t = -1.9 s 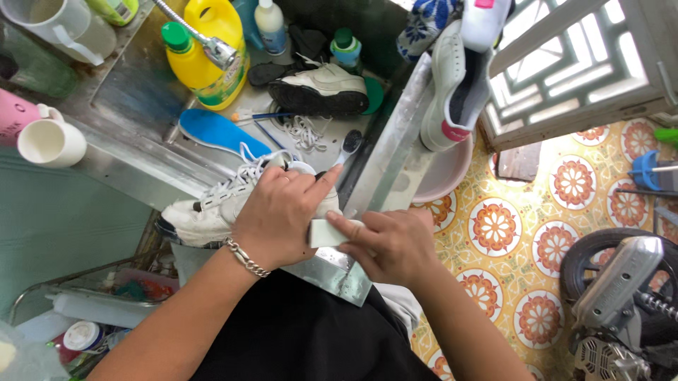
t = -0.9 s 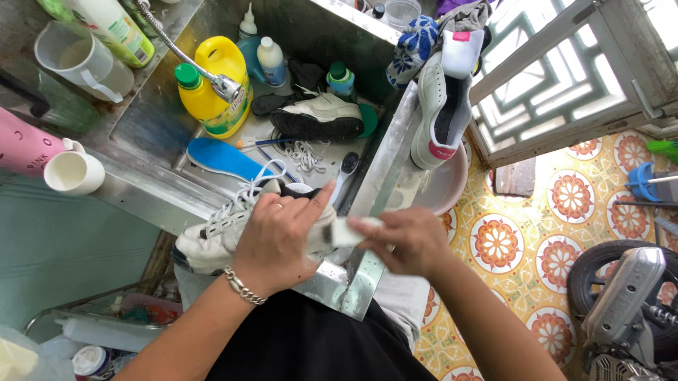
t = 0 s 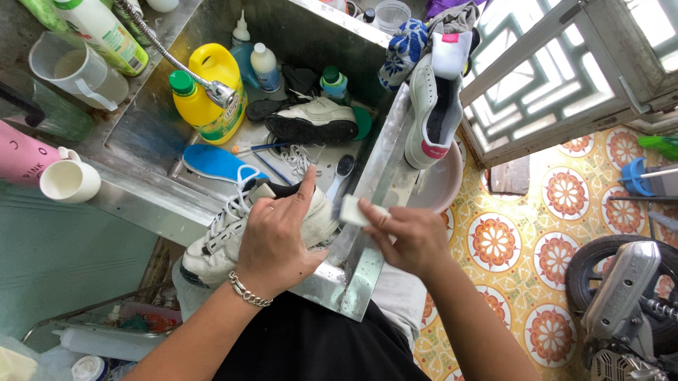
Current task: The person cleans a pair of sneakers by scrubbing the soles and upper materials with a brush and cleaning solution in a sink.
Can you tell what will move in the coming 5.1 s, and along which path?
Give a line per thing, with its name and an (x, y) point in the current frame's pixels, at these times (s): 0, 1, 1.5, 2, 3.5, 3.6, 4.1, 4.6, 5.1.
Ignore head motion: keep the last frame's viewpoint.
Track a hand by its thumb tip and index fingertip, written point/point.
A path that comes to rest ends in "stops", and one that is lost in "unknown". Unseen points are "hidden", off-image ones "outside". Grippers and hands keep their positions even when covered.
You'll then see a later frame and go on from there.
white laced sneaker with black sole: (246, 231) (258, 221) (259, 217) (301, 207) (288, 209) (286, 206) (262, 230) (242, 235) (241, 230)
white scrub brush with gray-blue bristles: (360, 213) (331, 233) (329, 231) (377, 202) (350, 234) (324, 258) (331, 223) (277, 266) (272, 279)
left hand: (336, 250)/(310, 165) (345, 238)/(302, 157) (347, 235)/(318, 157) (327, 254)/(327, 189) (316, 258)/(308, 219) (317, 257)/(306, 220) (273, 286)/(252, 240) (261, 295)/(228, 244) (260, 293)/(220, 255)
right hand: (356, 237)/(348, 212) (344, 243)/(340, 211) (348, 243)/(345, 212) (382, 225)/(380, 201) (351, 254)/(338, 226) (346, 265)/(333, 240) (337, 249)/(326, 222) (286, 292)/(267, 263) (291, 293)/(271, 266)

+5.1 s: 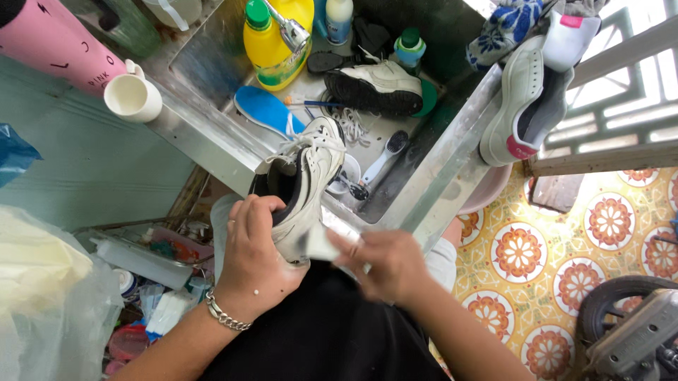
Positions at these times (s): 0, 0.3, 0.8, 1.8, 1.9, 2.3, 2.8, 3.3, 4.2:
white laced sneaker with black sole: (303, 188) (301, 191) (299, 189) (283, 199) (285, 207) (286, 216) (294, 222) stops
white scrub brush with gray-blue bristles: (323, 244) (337, 227) (332, 240) (308, 242) (326, 218) (327, 220) (358, 195) (368, 186) (342, 198)
left hand: (308, 256)/(280, 209) (309, 258)/(281, 213) (306, 259)/(277, 221) (289, 267)/(250, 219) (290, 276)/(250, 227) (287, 287)/(251, 231) (291, 295)/(260, 234) (290, 298)/(261, 236) (288, 300)/(261, 237)
right hand: (339, 263)/(327, 232) (342, 259)/(334, 227) (347, 262)/(327, 235) (332, 251)/(320, 218) (335, 239)/(330, 235) (347, 236)/(335, 203) (364, 219)/(358, 197) (371, 215)/(359, 189) (358, 212)/(345, 179)

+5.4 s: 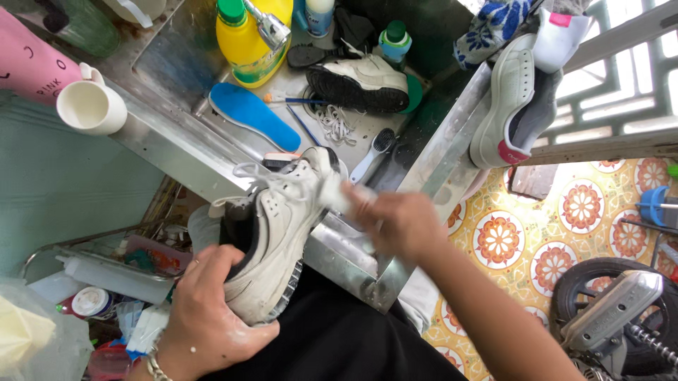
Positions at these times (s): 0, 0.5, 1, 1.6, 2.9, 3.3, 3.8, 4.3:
white laced sneaker with black sole: (278, 233) (279, 227) (273, 223) (273, 222) (284, 194) (295, 186) (301, 178) (299, 184)
white scrub brush with gray-blue bristles: (340, 195) (354, 177) (323, 210) (326, 205) (324, 207) (306, 251) (313, 269) (335, 257)
left hand: (272, 313)/(241, 256) (277, 304)/(245, 253) (270, 304)/(239, 253) (270, 304)/(240, 249) (279, 276)/(250, 228) (289, 269)/(265, 230) (305, 258)/(285, 226) (309, 263)/(287, 225)
right hand: (357, 216)/(342, 193) (358, 210)/(344, 185) (345, 220)/(331, 191) (347, 218)/(336, 188) (331, 235)/(323, 210) (328, 263)/(315, 232) (338, 273)/(328, 244) (339, 270)/(329, 251)

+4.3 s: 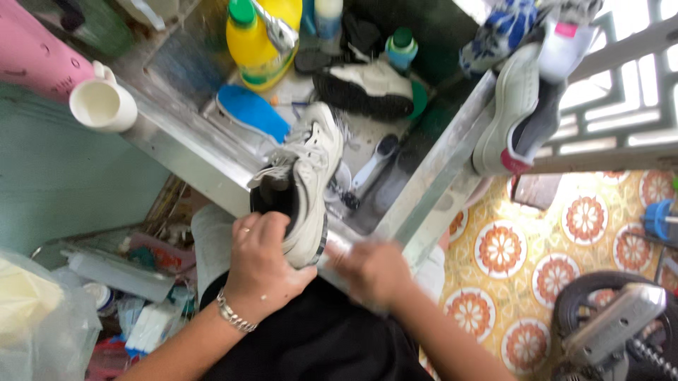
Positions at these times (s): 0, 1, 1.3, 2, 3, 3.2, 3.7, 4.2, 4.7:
white laced sneaker with black sole: (303, 180) (360, 88) (364, 86) (315, 106) (324, 79) (332, 69) (339, 64) (354, 50) (368, 37)
white scrub brush with gray-blue bristles: (337, 254) (414, 78) (414, 73) (353, 78) (360, 64) (372, 61) (391, 60) (399, 58) (414, 51)
left hand: (311, 259)/(290, 221) outside outside (302, 109)/(306, 118) (305, 90)/(300, 96) (308, 75)/(307, 75) (313, 63)/(325, 78) (323, 61)/(336, 76) (326, 57)/(337, 65)
right hand: (340, 266)/(331, 248) (367, 81)/(378, 82) (366, 77)/(386, 76) (320, 98)/(322, 99) (320, 88)/(330, 81) (330, 75)/(337, 73) (346, 63)/(360, 62) (356, 55)/(368, 44) (377, 41)/(388, 43)

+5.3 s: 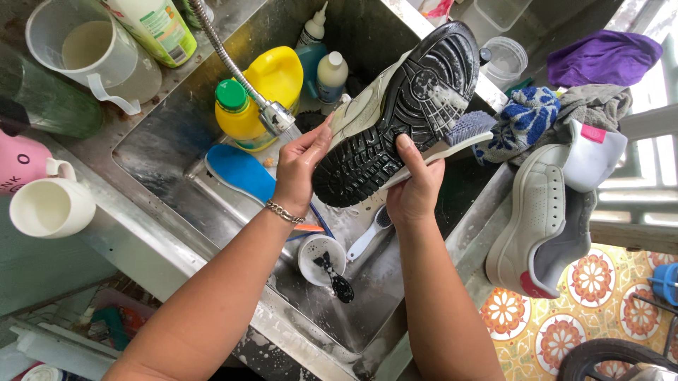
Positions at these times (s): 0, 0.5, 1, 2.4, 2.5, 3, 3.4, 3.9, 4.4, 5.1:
white laced sneaker with black sole: (394, 116) (404, 112) (409, 108) (426, 119) (425, 119) (429, 118) (414, 121) (342, 155) (311, 164) (324, 178)
white scrub brush with gray-blue bristles: (450, 146) (472, 146) (471, 140) (507, 128) (506, 127) (513, 128) (499, 123) (434, 116) (391, 137) hidden
left hand: (325, 132)/(334, 118) (337, 126)/(354, 112) (368, 152)/(356, 92) (378, 181)/(355, 164) (376, 180)/(357, 167) (364, 167)/(377, 158) (354, 160)/(379, 153) (340, 165)/(344, 161) (339, 171)/(329, 173) (349, 184)/(344, 176)
right hand: (404, 140)/(412, 117) (407, 142)/(428, 115) (396, 141)/(418, 114) (475, 131)/(451, 105) (474, 132)/(451, 106) (481, 131)/(453, 102) (468, 129)/(441, 104) (428, 123)/(431, 131) (387, 140)/(399, 125) (309, 43)/(317, 62)

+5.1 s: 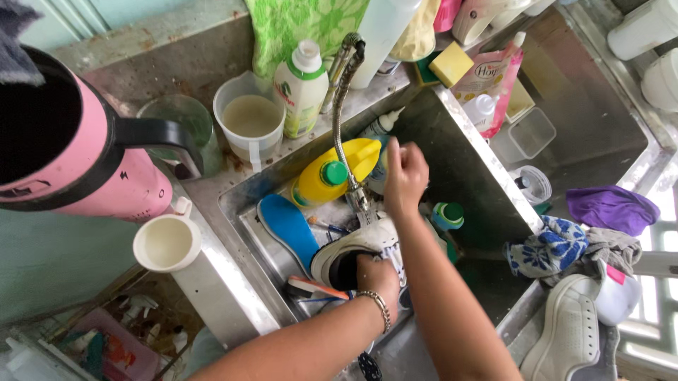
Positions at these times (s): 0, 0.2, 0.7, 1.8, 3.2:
white laced sneaker with black sole: (358, 252) (358, 256) (386, 254) (452, 253) outside
pale blue brush with black bristles: (395, 313) (395, 313) (395, 313) (387, 323) (373, 349)
left hand: (382, 265)/(376, 254) (385, 262)/(388, 258) (397, 256)/(394, 257) (409, 233)/(441, 238) outside
right hand: (390, 143)/(388, 157) (366, 75)/(358, 72) (468, 202)/(455, 191) (388, 351)/(393, 334) (387, 367)/(377, 352)

